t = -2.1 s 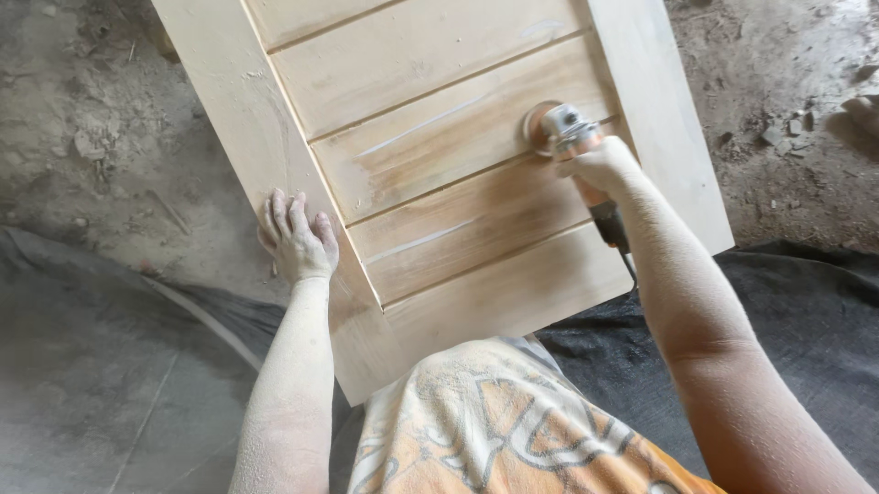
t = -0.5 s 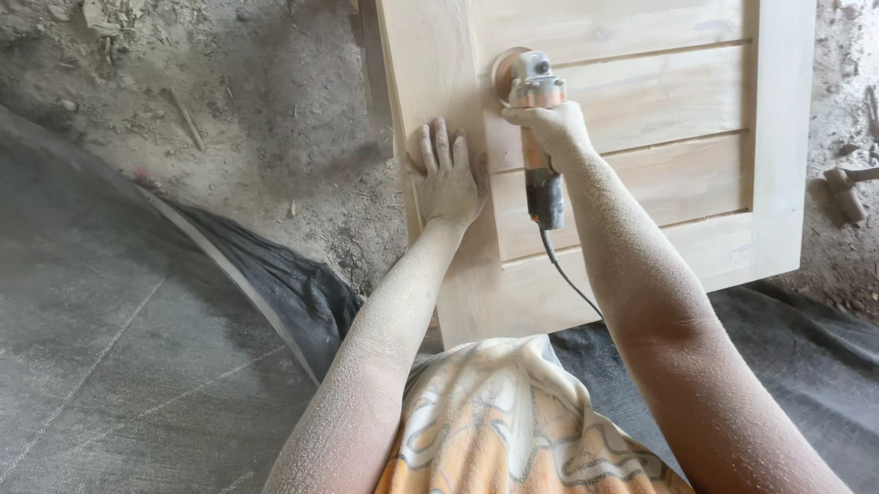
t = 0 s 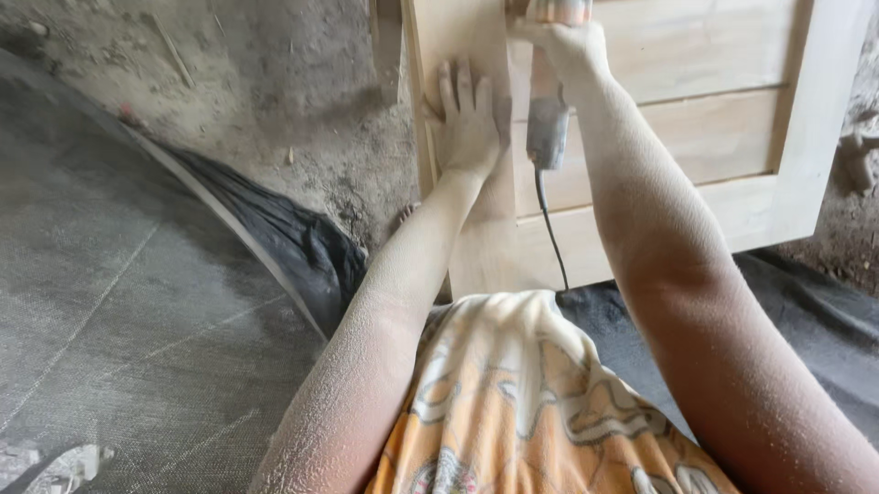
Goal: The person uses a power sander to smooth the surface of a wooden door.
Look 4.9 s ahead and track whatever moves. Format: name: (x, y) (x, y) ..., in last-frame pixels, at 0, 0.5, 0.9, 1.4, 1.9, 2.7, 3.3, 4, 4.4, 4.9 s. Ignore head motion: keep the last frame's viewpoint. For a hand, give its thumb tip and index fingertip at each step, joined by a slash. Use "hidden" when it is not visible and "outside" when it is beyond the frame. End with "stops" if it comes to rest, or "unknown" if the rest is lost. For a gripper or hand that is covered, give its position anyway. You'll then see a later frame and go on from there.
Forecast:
orange and black corded disc sander: (552, 62) (574, 127) (674, 99) (783, 88) (750, 116) (544, 156) (544, 107) (552, 167) (546, 180) (544, 164)
left hand: (498, 129)/(482, 95) (507, 119)/(484, 93) (506, 116)/(485, 94) (504, 118)/(485, 96) (509, 118)/(481, 92) (464, 102)/(458, 74) (467, 101)/(458, 71) (469, 81)/(464, 53) (463, 100)/(458, 74) (467, 98)/(461, 72)
right hand: (516, 45)/(534, 49) (542, 113)/(558, 113) (651, 98)/(670, 88) (762, 74)/(773, 71) (730, 97)/(743, 88) (520, 131)/(527, 131) (515, 82)/(527, 89) (536, 148)/(544, 151) (528, 152)/(539, 158) (521, 139)/(529, 147)

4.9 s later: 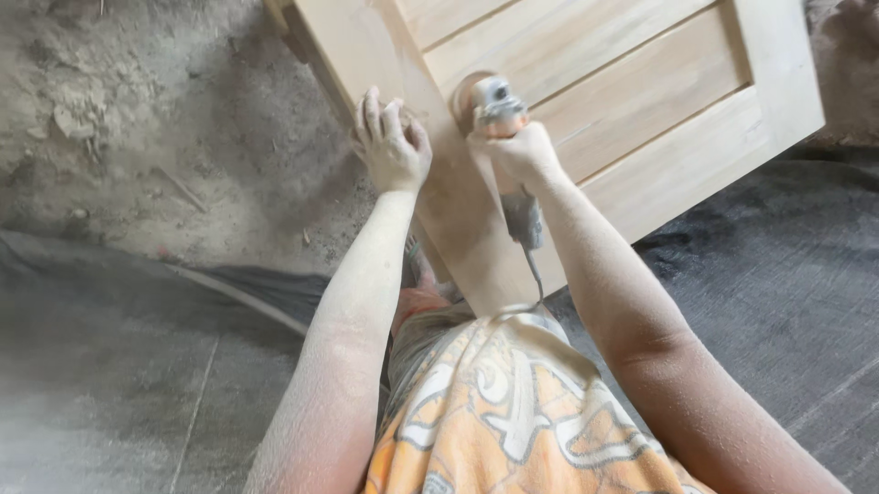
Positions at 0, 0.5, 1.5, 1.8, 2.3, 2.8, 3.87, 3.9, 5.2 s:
orange and black corded disc sander: (505, 155) (603, 116) (741, 0) outside (751, 46) outside (578, 78) (570, 85) (555, 120)
right hand: (474, 143)/(486, 145) (574, 114)/(592, 106) outside outside (726, 43)/(740, 30) outside (563, 93)/(570, 70) (552, 102)/(559, 78) (533, 125)/(546, 109)

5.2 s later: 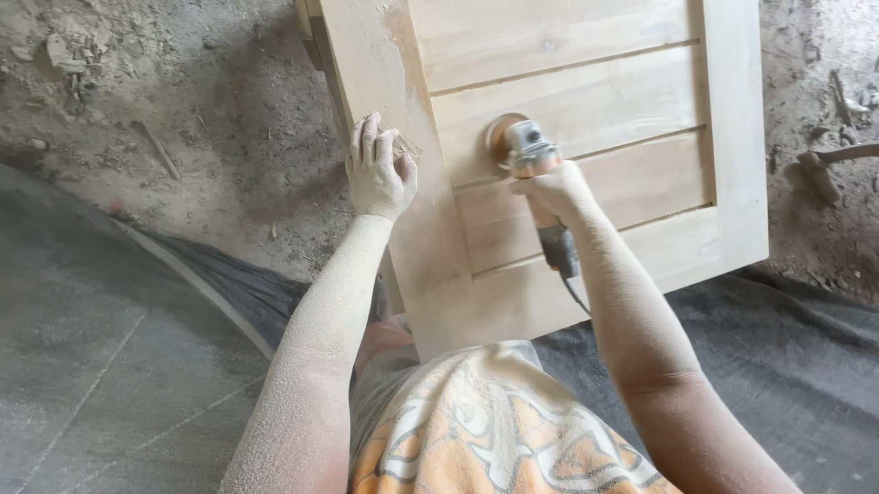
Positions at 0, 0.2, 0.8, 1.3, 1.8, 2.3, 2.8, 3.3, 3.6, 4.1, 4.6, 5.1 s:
orange and black corded disc sander: (537, 191) (524, 191) (528, 180) (548, 170) (542, 160) (504, 146) (655, 110) (705, 146) (638, 187) (503, 215) (544, 193) (679, 162)
right hand: (516, 190)/(531, 178) (500, 201)/(518, 180) (506, 173)/(518, 166) (523, 159)/(536, 150) (512, 148)/(524, 139) (474, 144)/(489, 135) (631, 102)/(644, 92) (687, 135)/(702, 126) (620, 176)/(630, 166) (472, 205)/(485, 201) (516, 188)/(534, 179) (662, 133)/(681, 140)

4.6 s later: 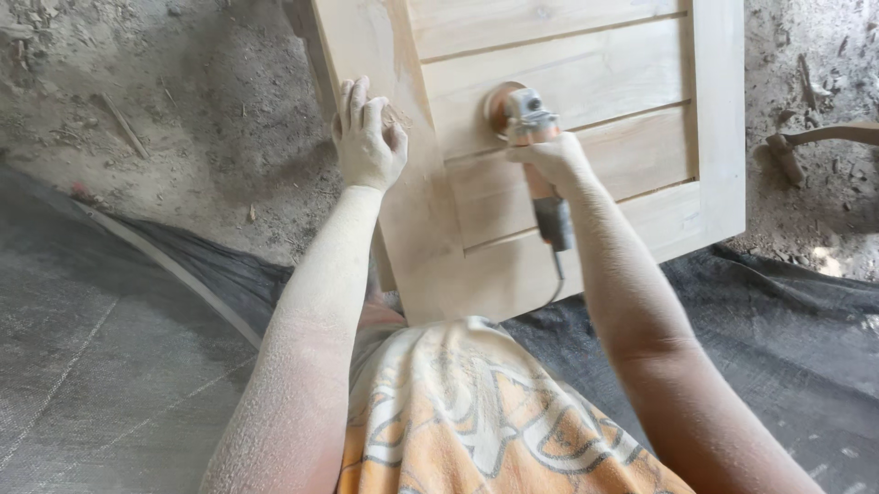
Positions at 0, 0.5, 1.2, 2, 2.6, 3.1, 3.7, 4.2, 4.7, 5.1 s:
orange and black corded disc sander: (537, 162) (666, 133) (480, 162) (646, 189) (711, 176) (674, 213) (709, 208) (706, 152) (705, 209) (678, 214)
left hand: (391, 125)/(383, 104) (394, 128)/(386, 105) (388, 126)/(381, 104) (392, 120)/(385, 100) (415, 180)/(385, 155) stops
right hand: (508, 157)/(526, 148) (651, 103)/(669, 110) (451, 153)/(466, 147) (627, 176)/(637, 167) (690, 169)/(701, 162) (654, 217)/(657, 199) (685, 207)/(693, 197) (689, 156)/(701, 141) (689, 213)/(699, 201) (660, 220)/(669, 200)

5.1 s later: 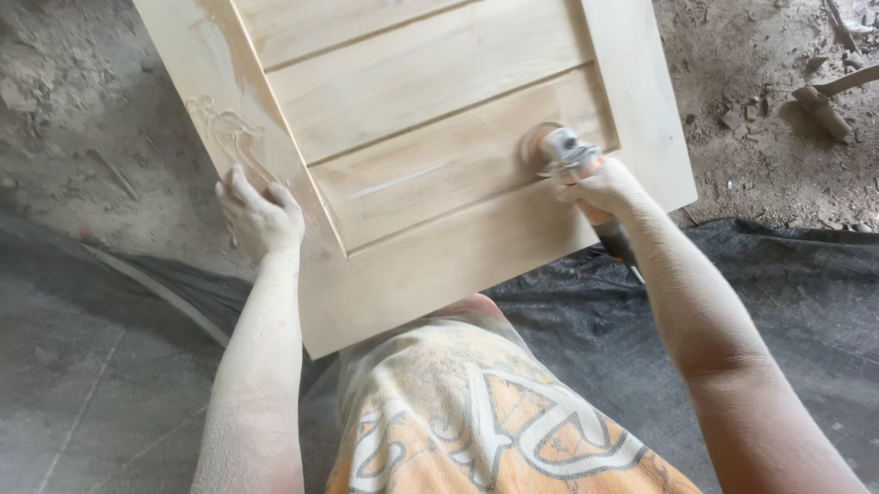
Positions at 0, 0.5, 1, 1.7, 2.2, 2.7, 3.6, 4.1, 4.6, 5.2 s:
orange and black corded disc sander: (584, 189) (480, 224) (599, 181) (439, 207) (569, 149) (557, 177) (329, 217) (344, 245) (418, 236) (463, 197)
left hand: (273, 188)/(232, 168) (273, 191)/(229, 169) (273, 189)/(230, 166) (271, 191)/(231, 169) (270, 190)/(229, 168) (267, 193)/(228, 173) (218, 97)/(167, 85) stops
right hand: (561, 198)/(577, 176) (462, 244)/(478, 221) (578, 184)/(590, 177) (430, 229)/(445, 211) (547, 160)/(570, 138) (534, 169)/(553, 158) (296, 205)/(325, 202) (313, 237)/(337, 245) (388, 223)/(410, 223) (434, 197)/(468, 193)

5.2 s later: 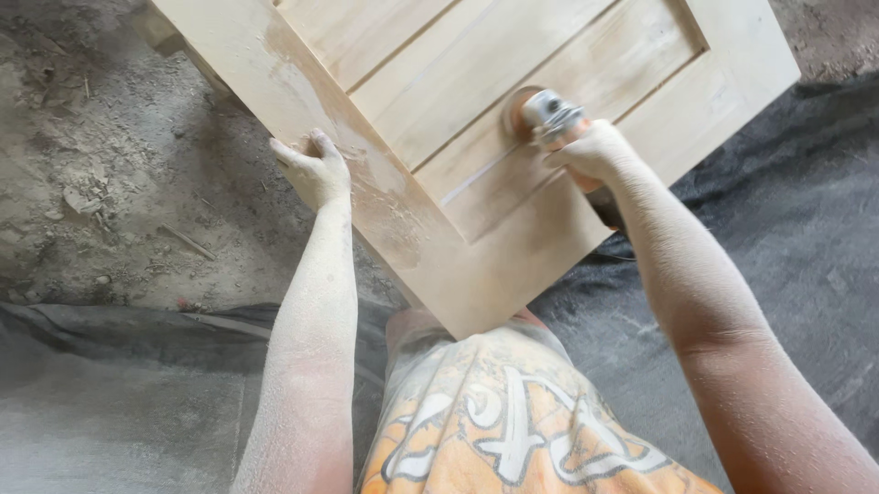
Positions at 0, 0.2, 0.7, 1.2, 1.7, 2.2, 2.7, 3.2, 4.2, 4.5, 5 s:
orange and black corded disc sander: (571, 154) (624, 118) (499, 189) (576, 131) (633, 110) (517, 226) (626, 162) (561, 219) (554, 221) (602, 173) (530, 240)
right hand: (545, 163)/(571, 148) (593, 112)/(611, 101) (490, 200)/(506, 194) (551, 151)/(571, 128) (606, 105)/(628, 87) (504, 250)/(513, 226) (599, 163)/(609, 148) (534, 225)/(547, 208) (528, 230)/(542, 210) (578, 170)/(594, 156) (505, 252)/(517, 229)

